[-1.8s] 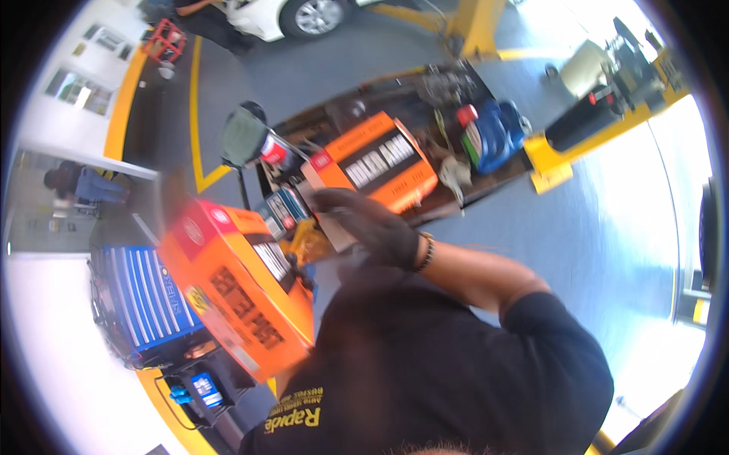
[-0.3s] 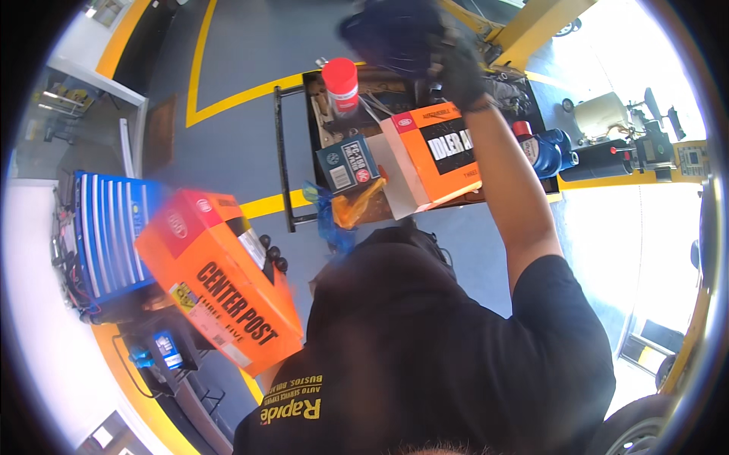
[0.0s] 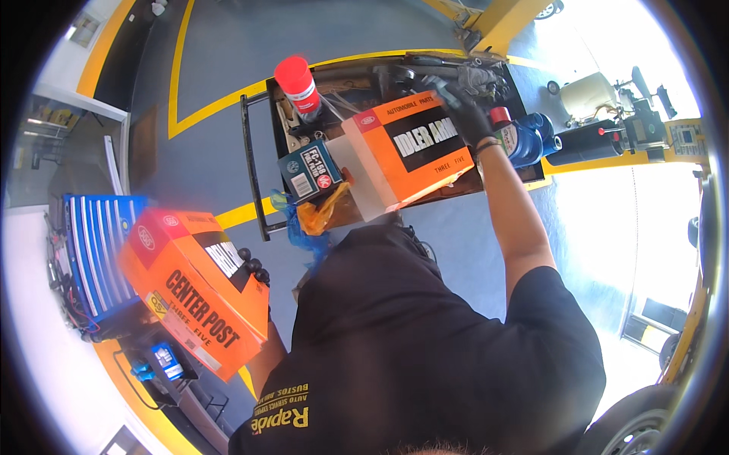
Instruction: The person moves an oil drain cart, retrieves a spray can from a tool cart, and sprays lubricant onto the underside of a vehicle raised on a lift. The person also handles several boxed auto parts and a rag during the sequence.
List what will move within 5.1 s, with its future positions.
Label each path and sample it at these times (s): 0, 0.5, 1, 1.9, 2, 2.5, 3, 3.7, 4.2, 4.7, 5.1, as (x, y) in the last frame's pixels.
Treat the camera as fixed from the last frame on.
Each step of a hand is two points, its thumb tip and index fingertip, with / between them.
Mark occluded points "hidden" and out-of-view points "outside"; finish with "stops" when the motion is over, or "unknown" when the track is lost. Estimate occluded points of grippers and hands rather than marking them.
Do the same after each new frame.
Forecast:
orange Idler Arm box: (404, 151) (404, 151) (404, 151) (404, 151) (404, 151) (404, 153) (409, 141) (650, 187) (641, 199) (610, 149) (563, 97)
orange Bell Crank / Center Post box: (196, 287) (220, 268) (228, 284) (210, 298) (206, 294) (200, 251) (213, 260) (338, 174) (418, 148) (406, 147) (446, 162)
dark cloth cap with grey-green lining: (379, 83) (423, 157) (329, 85) (299, 64) stops
left hand: (214, 271)/(236, 251) (246, 252)/(266, 235) (234, 270)/(257, 250) (224, 280)/(242, 263) (224, 274)/(246, 256) (234, 235)/(255, 219) (229, 241)/(250, 225) (298, 200)/(324, 186) (374, 160)/(379, 151) (374, 158)/(361, 142) (429, 181)/(399, 149)
right hand: (444, 106)/(441, 88) (417, 189)/(413, 165) (359, 98)/(346, 64) (409, 65)/(410, 42) (462, 97)/(459, 86) (429, 179)/(401, 201) (424, 164)/(411, 176) (631, 223)/(637, 216) (636, 246)/(630, 230) (620, 197)/(612, 180) (588, 157)/(573, 135)

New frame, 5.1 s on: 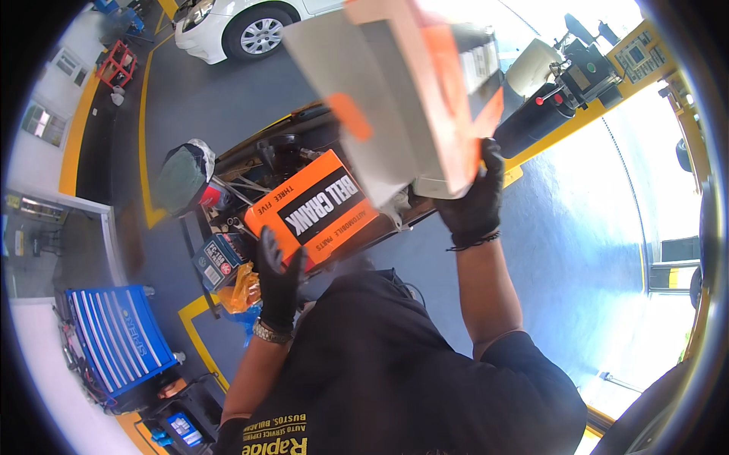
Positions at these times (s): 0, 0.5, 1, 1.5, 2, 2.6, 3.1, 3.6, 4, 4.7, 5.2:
orange Idler Arm box: (416, 97) (248, 136) (268, 182) (293, 169) (274, 175) (256, 220) (269, 248) (281, 221) (268, 230) (303, 208) (302, 198)
worn metal idler arm part: hidden hidden hidden hidden hidden (366, 167) (387, 115) (425, 152) (296, 125) (258, 186) (246, 177)
left hand: (303, 250)/(277, 226) (260, 241)/(261, 224) (295, 307)/(286, 310) (292, 265)/(248, 250) (279, 241)/(255, 219) (218, 286)/(196, 259) (273, 327)/(232, 297) (304, 282)/(230, 239) (296, 260)/(226, 216) (301, 257)/(263, 219) (306, 252)/(272, 225)
right hand: (486, 150)/(457, 133) (277, 240)/(269, 224) (353, 161)/(358, 136) (363, 156)/(353, 139) (354, 232)/(362, 183) (372, 189)/(373, 170) (393, 156)/(398, 140) (423, 118)/(418, 106) (282, 166)/(294, 143) (274, 189)/(292, 170) (256, 182)/(282, 167)

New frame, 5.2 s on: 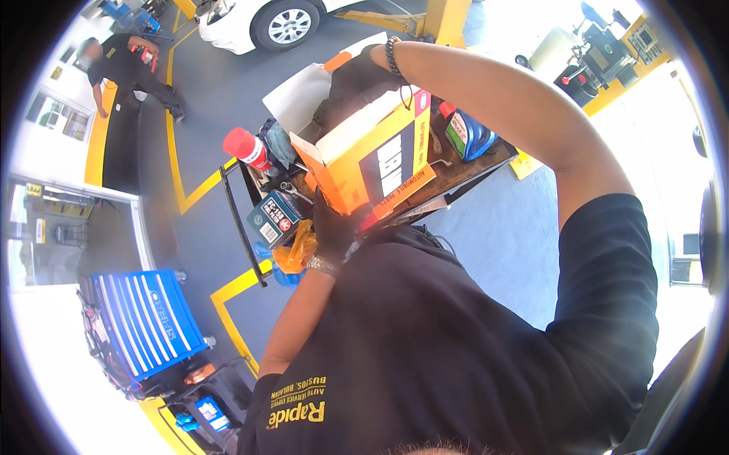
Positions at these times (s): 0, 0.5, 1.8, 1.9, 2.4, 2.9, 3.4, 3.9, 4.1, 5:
orange Idler Arm box: (370, 148) (375, 152) (394, 160) (403, 161) (386, 212) (387, 218) (400, 224) (407, 216) (410, 223) (404, 177)
left hand: (366, 207)/(333, 180) (308, 175)/(316, 162) (317, 171)/(354, 145) (331, 166)/(369, 142) (324, 168)/(358, 148) (330, 179)/(363, 160) (342, 177)/(373, 160) (347, 176)/(377, 160) (347, 175)/(377, 160) (309, 181)/(338, 158)
right hand: (333, 125)/(351, 119) (421, 76)/(392, 74) (420, 82)/(401, 24) (393, 74)/(390, 56) (377, 136)/(366, 123) (373, 113)/(351, 91) (365, 113)/(362, 94) (375, 105)/(399, 84) (363, 110)/(356, 88) (538, 206)/(555, 145)

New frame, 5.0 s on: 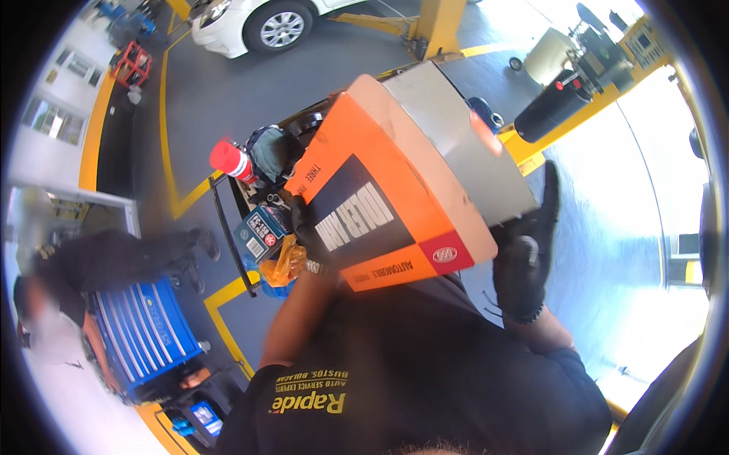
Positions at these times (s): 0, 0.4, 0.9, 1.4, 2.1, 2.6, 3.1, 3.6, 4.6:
orange Idler Arm box: (387, 193) (409, 174) (376, 216) (374, 225) (364, 225) (356, 235) (359, 238) (363, 241) (372, 253)
left hand: (292, 199)/(320, 174) (313, 219)/(334, 193) (299, 160)/(303, 141) (302, 159)/(304, 136) (280, 161)/(302, 147) (288, 190)/(293, 162) (322, 181)/(348, 165) (326, 180)/(338, 160) (333, 200)/(359, 182)
right hand: (517, 239)/(543, 165) (491, 126)/(474, 118) (431, 137)/(412, 137) (427, 132)/(407, 114) (426, 135)/(400, 129) (402, 152)/(385, 141) (404, 163)/(391, 134) (414, 177)/(406, 133) (430, 185)/(414, 139)

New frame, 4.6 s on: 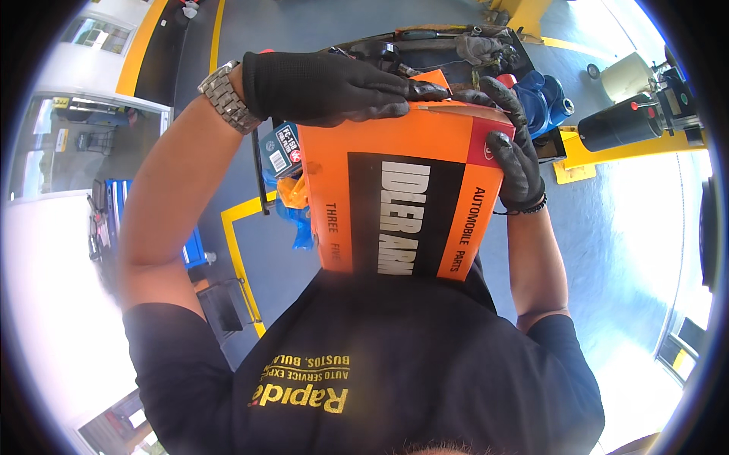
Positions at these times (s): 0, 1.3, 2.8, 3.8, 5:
orange Idler Arm box: (401, 191) (387, 201) (372, 190) (403, 176) (414, 127)
left hand: (373, 120)/(408, 108) (346, 97)/(378, 86) (317, 128)/(345, 114) (333, 151)/(319, 100) (372, 132)/(364, 126)
right hand: (487, 137)/(480, 83) (469, 157)/(457, 116) (449, 144)/(442, 97) (485, 150)/(471, 121) (466, 105)/(459, 90)

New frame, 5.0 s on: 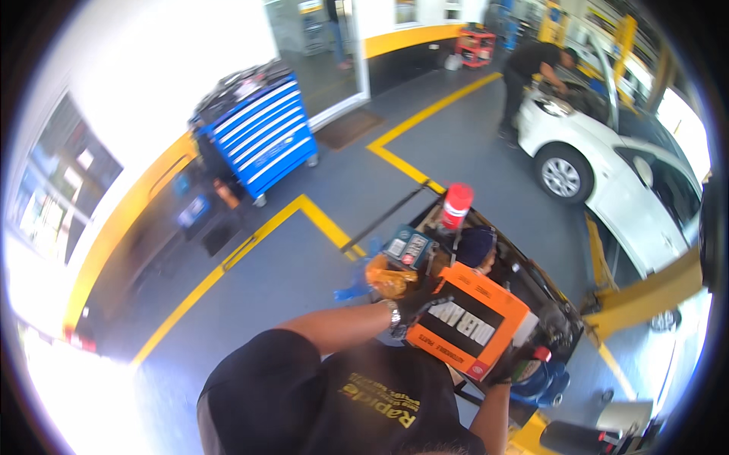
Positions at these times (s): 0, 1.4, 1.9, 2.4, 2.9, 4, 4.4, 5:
orange Idler Arm box: (469, 321) (454, 317) (518, 283) (463, 332) (486, 350) (512, 346) stops
left hand: (452, 299)/(450, 288) (437, 264)/(453, 277) (495, 248)/(512, 266) (517, 291)/(514, 294) (529, 326)/(528, 322) (447, 318)/(449, 295) (364, 275)/(363, 265) (345, 238)/(343, 244)
right hand: (507, 341)/(514, 329) (502, 354)/(518, 334) (571, 310)/(580, 286) (468, 387)/(468, 375) (459, 378)/(462, 379) (461, 353)/(490, 340) (543, 432)/(554, 434) (499, 413)/(510, 410)

